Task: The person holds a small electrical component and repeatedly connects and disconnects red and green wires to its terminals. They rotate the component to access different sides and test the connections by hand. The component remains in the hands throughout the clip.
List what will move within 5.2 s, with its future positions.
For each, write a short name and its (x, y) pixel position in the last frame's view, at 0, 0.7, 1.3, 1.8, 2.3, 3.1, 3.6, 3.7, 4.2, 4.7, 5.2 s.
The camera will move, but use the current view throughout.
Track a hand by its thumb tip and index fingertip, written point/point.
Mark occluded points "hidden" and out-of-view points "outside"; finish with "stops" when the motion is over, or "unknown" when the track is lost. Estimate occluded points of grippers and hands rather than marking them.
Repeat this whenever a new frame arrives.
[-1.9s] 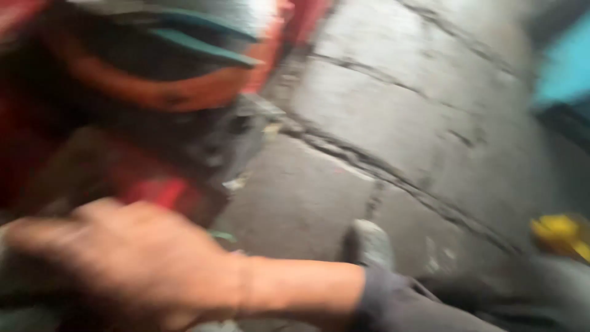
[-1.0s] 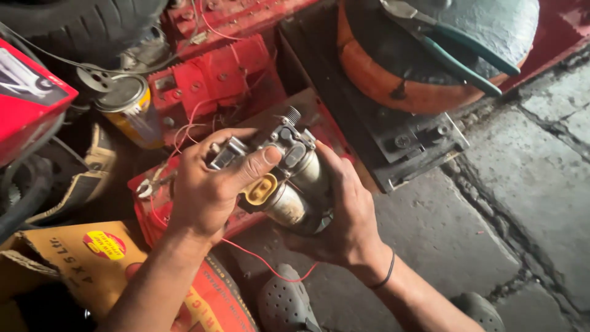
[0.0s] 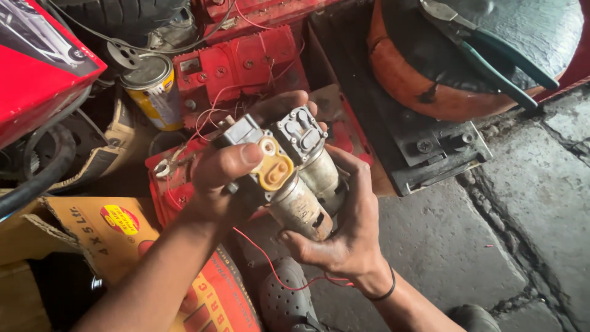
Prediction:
twin-motor pump with red and green wires: (288, 171) (293, 160) (265, 119) (210, 113) (244, 141) (269, 163) (266, 166) (267, 167) (275, 171) (280, 163) (287, 167)
left hand: (252, 150)/(300, 99) (249, 134)/(294, 92) (220, 101)/(248, 86) (133, 76)/(173, 64) (205, 114)/(211, 110) (256, 138)/(249, 136) (255, 152)/(232, 138) (261, 157)/(232, 140) (271, 163)/(239, 147) (256, 138)/(251, 139) (264, 139)/(256, 143)
right hand: (283, 235)/(323, 148) (297, 224)/(324, 140) (335, 153)/(291, 159) (381, 202)/(371, 187) (388, 153)/(391, 105) (354, 166)/(358, 128) (340, 177)/(347, 146) (339, 180)/(348, 147) (327, 189)/(338, 156) (337, 156)/(322, 141) (341, 148)/(299, 150)

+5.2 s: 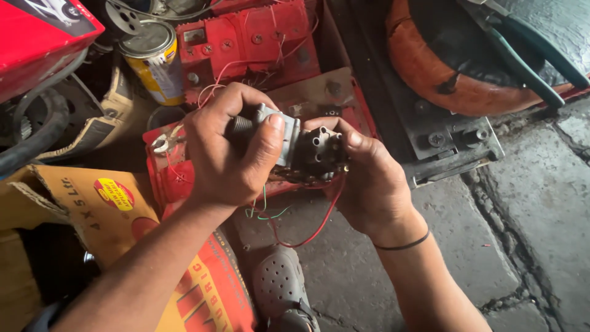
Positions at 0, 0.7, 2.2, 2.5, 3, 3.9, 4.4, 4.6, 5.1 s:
twin-motor pump with red and green wires: (297, 149) (288, 134) (271, 139) (274, 135) stops
left hand: (275, 117)/(265, 121) (278, 95)/(252, 94) (282, 121)/(264, 100) (283, 119)/(264, 99) (285, 115)/(263, 98) (290, 110)/(261, 98) stops
right hand: (357, 133)/(311, 132) (329, 110)/(319, 112) (361, 186)/(355, 192) (309, 209)/(302, 222) (330, 192)/(327, 192) (346, 88)/(346, 83) stops

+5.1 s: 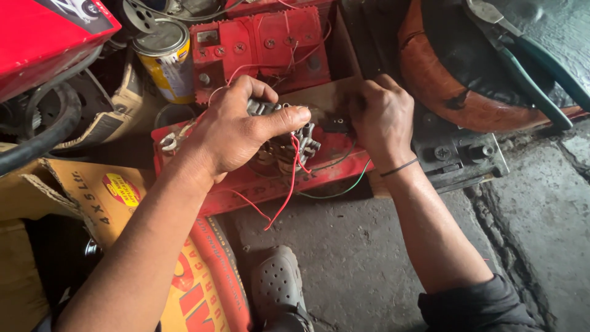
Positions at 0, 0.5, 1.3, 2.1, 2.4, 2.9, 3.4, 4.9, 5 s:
small black plastic switch cover: (336, 124) (336, 124) (336, 124) (336, 124) (336, 124) (341, 123) (357, 115) (310, 131) (308, 132)
left hand: (303, 117)/(275, 103) (303, 117)/(275, 102) (304, 118)/(275, 104) (304, 118)/(273, 104) (305, 137)/(278, 108) (298, 122)/(279, 111) (278, 87)/(276, 118) (278, 86)/(274, 118) (278, 85)/(270, 119)
right hand: (354, 97)/(353, 91) (354, 99)/(350, 92) (357, 98)/(350, 89) (354, 141)/(360, 123) (337, 138)/(338, 108) (346, 130)/(348, 104) (365, 132)/(375, 75) (322, 142)/(310, 92) (321, 143)/(309, 97)

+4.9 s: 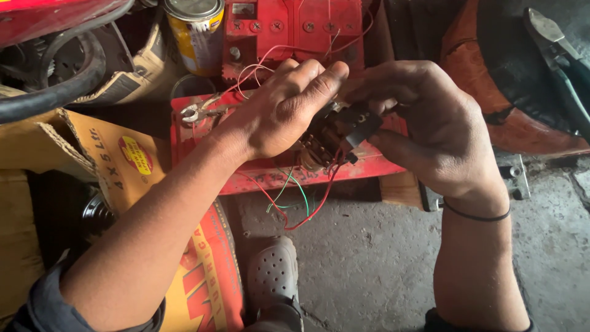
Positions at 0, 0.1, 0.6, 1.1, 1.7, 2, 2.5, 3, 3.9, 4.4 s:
twin-motor pump with red and green wires: (320, 135) (320, 135) (319, 136) (320, 133) (321, 132) (323, 130) (320, 126) (322, 124) (326, 126) (321, 121)
small black plastic switch cover: (358, 124) (355, 124) (352, 126) (354, 125) (354, 125) (356, 121) (359, 109) (359, 110) (363, 110) (356, 109)
left hand: (337, 70)/(315, 104) (336, 69)/(311, 105) (341, 75)/(328, 102) (337, 117)/(328, 97) (339, 119)/(328, 96) (341, 113)/(325, 91) (343, 105)/(320, 86) (344, 106)/(319, 88) (347, 113)/(328, 90) (307, 131)/(329, 72)
right hand: (374, 136)/(376, 81) (373, 137)/(373, 86) (365, 141)/(360, 94) (365, 138)/(362, 99) (371, 125)/(363, 104) (371, 124)/(359, 94) (336, 164)/(333, 164) (326, 151)/(328, 160) (351, 130)/(378, 98) (364, 123)/(376, 94)

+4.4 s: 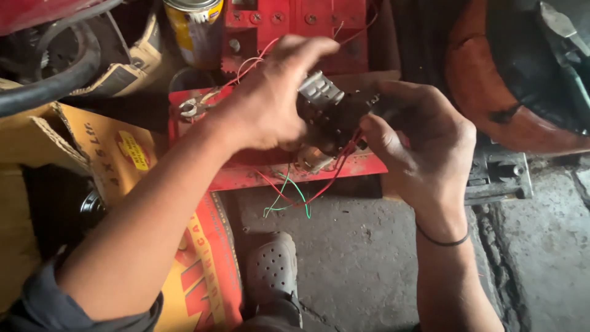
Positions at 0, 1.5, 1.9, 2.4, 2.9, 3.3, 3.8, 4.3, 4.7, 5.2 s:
twin-motor pump with red and green wires: (324, 118) (337, 137) (339, 133) (338, 130) (327, 117) (342, 118) (354, 133) (343, 118) (327, 107) (318, 110)
small black plastic switch cover: (361, 106) (427, 94) (428, 91) (443, 98) (390, 140) hidden hidden hidden hidden hidden
left hand: (310, 128)/(333, 67) (370, 152)/(328, 94) (374, 153)/(331, 92) (366, 146)/(325, 88) (356, 129)/(312, 74) (367, 149)/(326, 86) (361, 167)/(344, 99) (353, 152)/(342, 94) (333, 124)/(328, 70) (353, 112)/(314, 80)
right hand: (369, 121)/(382, 91) (447, 110)/(447, 85) (452, 103)/(442, 81) (481, 91)/(441, 90) (374, 141)/(388, 125) (432, 130)/(442, 111) (410, 159)/(429, 118) (394, 141)/(406, 102) (367, 132)/(382, 92) (374, 125)/(390, 84)

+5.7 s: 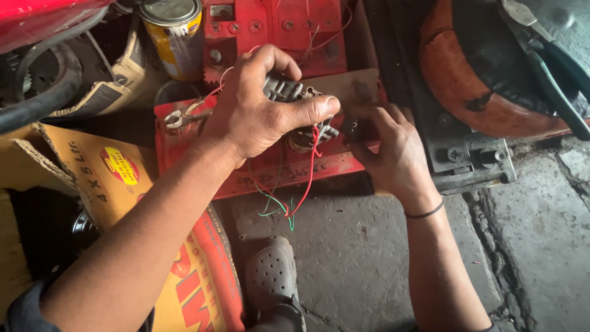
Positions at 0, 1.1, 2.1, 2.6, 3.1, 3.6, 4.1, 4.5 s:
small black plastic switch cover: (354, 128) (364, 108) (359, 99) (359, 100) (318, 96) (315, 93) (315, 97) (319, 97)
left hand: (331, 110)/(291, 82) (324, 98)/(300, 101) (323, 96)/(300, 92) (321, 81)/(300, 94) (302, 46)/(287, 104) (308, 49)/(265, 106) (318, 63)/(294, 106) (315, 85)/(309, 89)
right hand: (351, 143)/(354, 111) (364, 131)/(376, 95) (363, 124)/(377, 92) (361, 123)/(377, 91) (319, 121)/(340, 76) (310, 122)/(335, 78) (305, 121)/(329, 78) (310, 123)/(327, 75)

